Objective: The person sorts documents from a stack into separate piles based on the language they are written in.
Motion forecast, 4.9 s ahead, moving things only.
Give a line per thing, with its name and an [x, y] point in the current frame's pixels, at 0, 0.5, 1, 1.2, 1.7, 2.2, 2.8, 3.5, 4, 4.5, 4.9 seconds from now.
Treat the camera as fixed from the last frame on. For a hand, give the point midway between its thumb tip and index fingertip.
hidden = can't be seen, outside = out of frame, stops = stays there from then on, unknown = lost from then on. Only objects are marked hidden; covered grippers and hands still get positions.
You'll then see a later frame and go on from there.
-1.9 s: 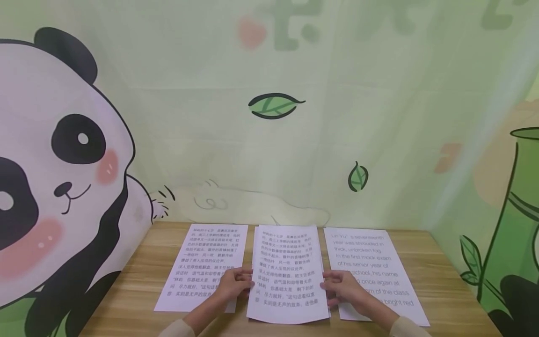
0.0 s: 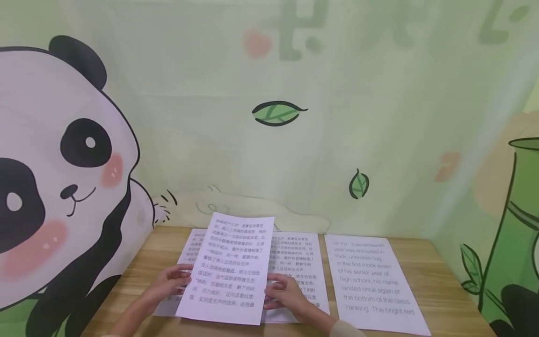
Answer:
white sheet with Chinese text: [232, 266] [214, 265] [208, 270] stops
left hand: [195, 266] [178, 264] [174, 268] [175, 268] [173, 268] [186, 263] [228, 271] [249, 278] [251, 279] stops
right hand: [262, 275] [244, 273] [239, 273] [239, 273] [240, 271] [261, 270] [307, 271] [322, 277] stops

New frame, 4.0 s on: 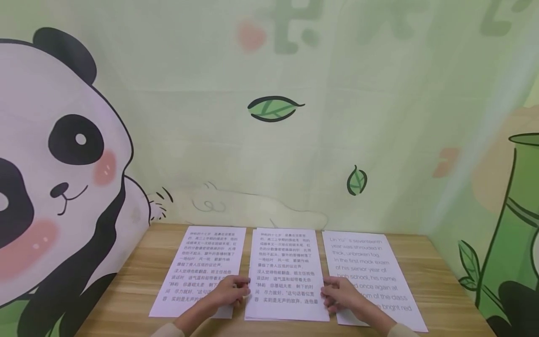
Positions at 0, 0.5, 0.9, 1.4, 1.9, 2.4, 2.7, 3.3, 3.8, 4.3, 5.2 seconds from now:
white sheet with Chinese text: [286, 271] [287, 273] [288, 274] [288, 274] [288, 274] [288, 274] [287, 274] [283, 269] [276, 264] [260, 262] [211, 271]
left hand: [248, 277] [248, 276] [251, 275] [250, 277] [250, 276] [251, 272] [250, 270] [249, 264] [239, 260] [224, 260] [181, 266]
right hand: [316, 276] [317, 276] [318, 277] [318, 278] [317, 275] [315, 271] [315, 271] [313, 268] [308, 268] [293, 267] [244, 271]

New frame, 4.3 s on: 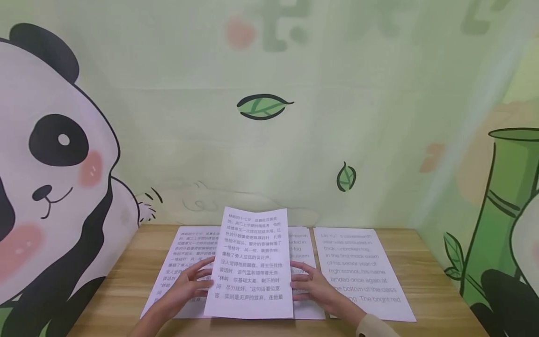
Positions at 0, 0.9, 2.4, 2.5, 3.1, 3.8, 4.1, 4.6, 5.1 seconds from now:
white sheet with Chinese text: [253, 260] [204, 271] [196, 270] stops
left hand: [217, 260] [173, 267] [179, 264] [187, 264] [236, 270] [243, 270] stops
right hand: [286, 264] [237, 270] [256, 267] [263, 268] [307, 265] stops

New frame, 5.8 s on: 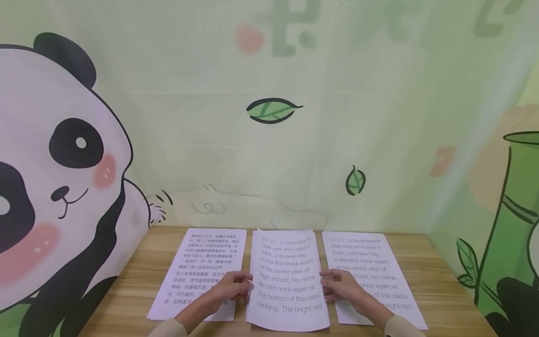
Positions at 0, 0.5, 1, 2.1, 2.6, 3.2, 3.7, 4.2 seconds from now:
white sheet with English text: [286, 279] [286, 279] [286, 279] [300, 268] [317, 268] [343, 268] [364, 272] [369, 277]
left hand: [251, 274] [250, 278] [251, 280] [262, 274] [278, 274] [305, 271] [324, 271] [330, 275]
right hand: [315, 269] [315, 271] [315, 274] [331, 267] [346, 268] [370, 270] [391, 273] [396, 272]

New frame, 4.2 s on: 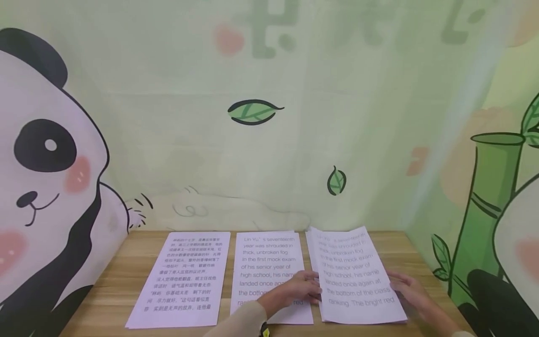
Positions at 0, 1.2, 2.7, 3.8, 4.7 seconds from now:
left hand: [314, 274] [280, 269] [233, 278] stops
right hand: [376, 269] [354, 266] [302, 276] [300, 270] [300, 272]

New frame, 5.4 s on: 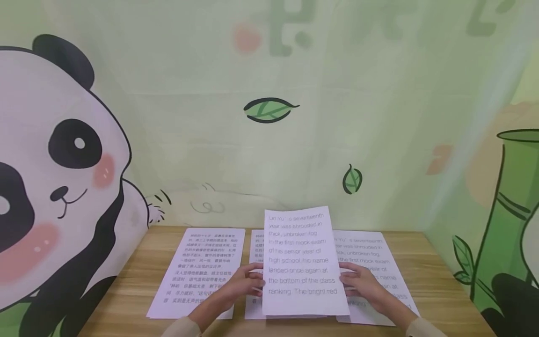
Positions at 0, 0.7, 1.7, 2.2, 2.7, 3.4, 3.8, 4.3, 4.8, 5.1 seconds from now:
white sheet with English text: [301, 259] [334, 262] [370, 269] [366, 275] stops
left hand: [263, 266] [294, 265] [330, 268] [329, 271] [313, 266] [263, 263] [244, 268] [244, 272] stops
right hand: [331, 263] [362, 266] [396, 269] [393, 271] [402, 271] [353, 268] [326, 274] [317, 274] stops

